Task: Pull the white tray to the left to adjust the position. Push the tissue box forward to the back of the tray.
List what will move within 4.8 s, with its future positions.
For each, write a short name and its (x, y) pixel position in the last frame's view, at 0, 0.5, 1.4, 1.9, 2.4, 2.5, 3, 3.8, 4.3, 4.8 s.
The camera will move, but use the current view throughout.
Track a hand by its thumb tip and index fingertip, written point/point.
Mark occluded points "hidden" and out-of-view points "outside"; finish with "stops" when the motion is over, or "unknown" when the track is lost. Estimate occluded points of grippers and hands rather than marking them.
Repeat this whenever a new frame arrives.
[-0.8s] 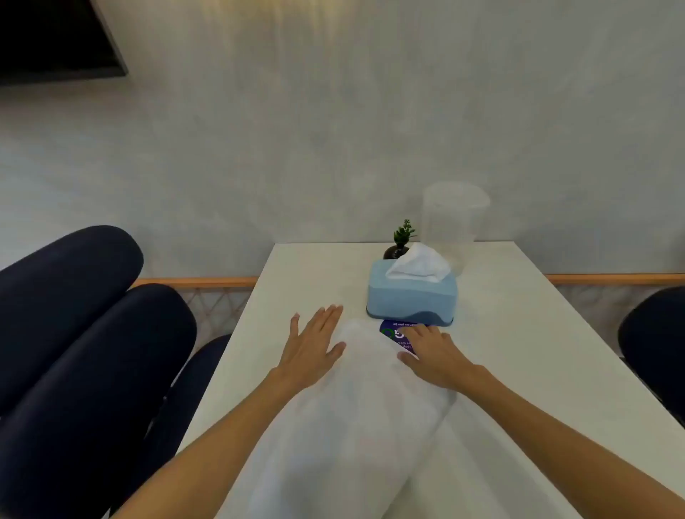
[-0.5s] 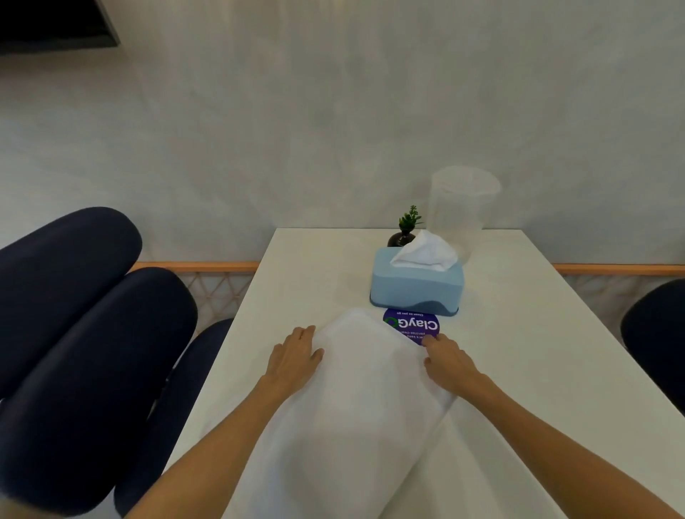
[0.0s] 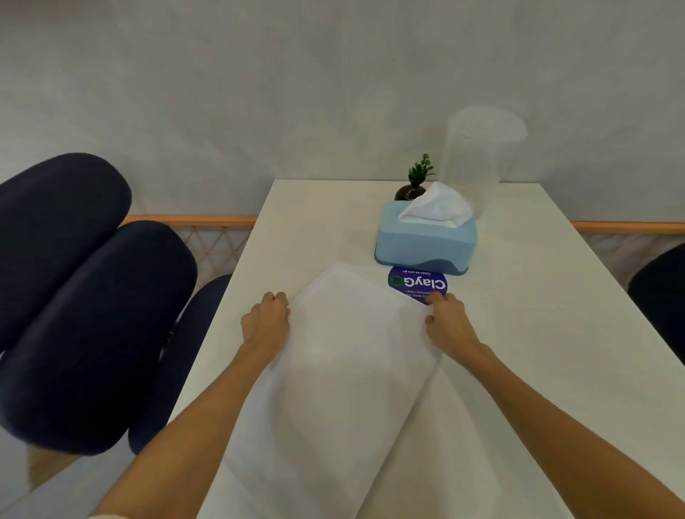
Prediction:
white plastic tray: (332, 380) (313, 378) (292, 319) (294, 301) (296, 293) (295, 292) (306, 288) stops
light blue tissue box: (427, 235) (427, 235) (427, 235) (427, 235) (427, 235) (427, 235) (427, 235) (428, 232) (340, 185) (308, 185)
left hand: (282, 306)/(279, 308) (255, 315)/(249, 319) (230, 286)/(227, 292) (235, 273)/(232, 278) (235, 268)/(234, 275) (234, 269)/(234, 274) (328, 227)/(324, 223) (392, 217)/(385, 231) (307, 169)/(303, 185) (278, 172)/(279, 185)
right hand: (430, 317)/(431, 301) (404, 344)/(413, 338) (365, 269)/(366, 273) (365, 267)/(367, 270) (361, 261)/(366, 269) (360, 261)/(366, 267) (443, 236)/(442, 235) (462, 226)/(463, 222) (367, 178)/(374, 175) (327, 177)/(335, 180)

